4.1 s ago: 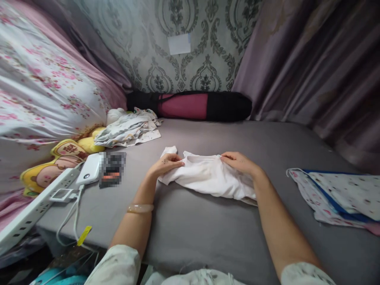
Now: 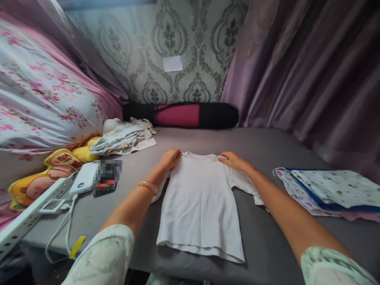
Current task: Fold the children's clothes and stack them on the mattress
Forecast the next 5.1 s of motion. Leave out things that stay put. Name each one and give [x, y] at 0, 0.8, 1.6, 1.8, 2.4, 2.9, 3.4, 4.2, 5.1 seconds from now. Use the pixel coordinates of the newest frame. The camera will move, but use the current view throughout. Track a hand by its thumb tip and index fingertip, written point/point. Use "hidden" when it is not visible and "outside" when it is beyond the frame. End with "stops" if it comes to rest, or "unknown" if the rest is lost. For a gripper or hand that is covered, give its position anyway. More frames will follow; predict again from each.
white long-sleeved child's shirt: [201, 198] [201, 173] [200, 175] [201, 173] [198, 169] stops
left hand: [180, 154]/[181, 156] [183, 139]/[183, 140] [188, 141]/[186, 142] [188, 142]/[186, 139] [219, 152]/[224, 149] [227, 155]/[226, 150] [227, 156]/[226, 149] [224, 151]/[223, 146] [229, 155]/[222, 148]
right hand: [220, 159]/[219, 160] [216, 143]/[216, 143] [209, 142]/[209, 142] [217, 140]/[215, 140] [251, 170]/[242, 161] [269, 168]/[261, 166] [263, 164]/[263, 165] [233, 152]/[228, 147] [254, 157]/[255, 153]

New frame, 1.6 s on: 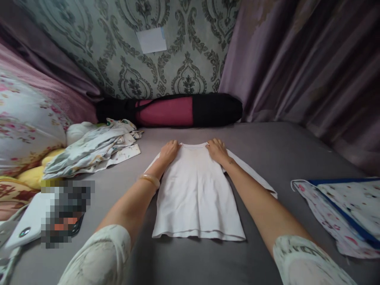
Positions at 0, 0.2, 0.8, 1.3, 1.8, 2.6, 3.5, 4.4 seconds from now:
left hand: [180, 145]/[177, 146] [179, 147]/[177, 143] [219, 159]/[226, 154] [230, 163]/[227, 155] [230, 164]/[228, 154] [226, 159]/[224, 151] [232, 164]/[222, 152] [131, 192]/[127, 192]
right hand: [206, 146]/[207, 145] [215, 143]/[214, 142] [262, 185]/[250, 172] [285, 179]/[273, 174] [276, 172]/[276, 172] [238, 159]/[231, 152] [264, 165]/[264, 158] [207, 157]/[210, 149]

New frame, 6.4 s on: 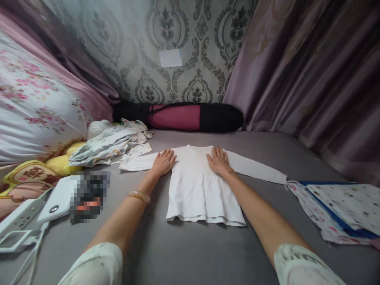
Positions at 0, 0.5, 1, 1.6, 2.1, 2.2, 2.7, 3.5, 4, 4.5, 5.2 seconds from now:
left hand: [175, 157]/[174, 152] [171, 159]/[170, 151] [163, 184]/[157, 190] [175, 207]/[168, 214] [168, 205]/[165, 189] [167, 206]/[165, 193] [166, 209]/[166, 206] [173, 172]/[170, 169] [167, 174]/[171, 167] [198, 182]/[193, 171] [193, 194]/[189, 189]
right hand: [208, 154]/[214, 148] [209, 156]/[213, 148] [238, 181]/[234, 183] [235, 210]/[238, 216] [237, 209]/[234, 195] [239, 209]/[234, 198] [241, 217]/[235, 210] [198, 175]/[199, 165] [192, 221]/[183, 202] [208, 175]/[207, 165] [224, 203]/[216, 199]

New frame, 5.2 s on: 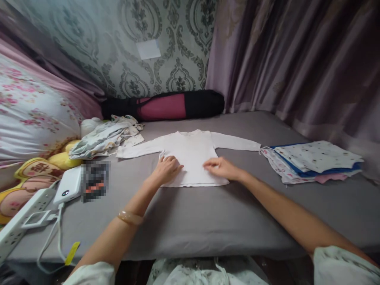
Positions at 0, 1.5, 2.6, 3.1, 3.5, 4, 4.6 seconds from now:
left hand: [183, 167]/[180, 165] [202, 175]/[193, 163] [185, 166]/[178, 159] [190, 169]/[174, 160] [191, 172]/[175, 161] [197, 177]/[184, 163] [180, 173]/[182, 163]

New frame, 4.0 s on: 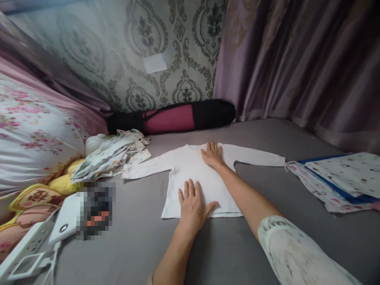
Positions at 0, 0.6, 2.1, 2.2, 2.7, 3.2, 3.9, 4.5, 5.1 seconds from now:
white long-sleeved child's shirt: [202, 178] [202, 178] [200, 177] [199, 177] [202, 178] [207, 178] [212, 176] stops
left hand: [215, 202]/[196, 183] [193, 197]/[194, 183] [207, 195]/[201, 182] [208, 196]/[202, 183] [208, 196]/[203, 184] [213, 162]/[214, 160] [232, 161]/[224, 147] [232, 160]/[225, 147] [217, 151]/[213, 144]
right hand: [202, 149]/[208, 143] [202, 188]/[199, 174] [264, 156]/[260, 151] [271, 159]/[267, 155] unknown

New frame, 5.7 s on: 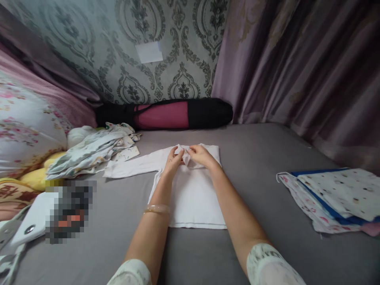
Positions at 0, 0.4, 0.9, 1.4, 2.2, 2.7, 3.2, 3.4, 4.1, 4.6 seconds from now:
left hand: [184, 147]/[180, 146] [190, 160]/[181, 145] [182, 156]/[178, 142] [179, 157]/[183, 150] [179, 158]/[178, 152] [181, 186]/[180, 172] [180, 188]/[175, 177] [180, 188]/[172, 175] stops
right hand: [188, 151]/[185, 150] [203, 145]/[202, 147] [220, 142]/[216, 141] [202, 152]/[210, 146] [202, 152]/[211, 147] [203, 150]/[211, 145] [200, 152]/[206, 145] [172, 161]/[175, 153] [172, 162]/[174, 158] [180, 152]/[179, 157]

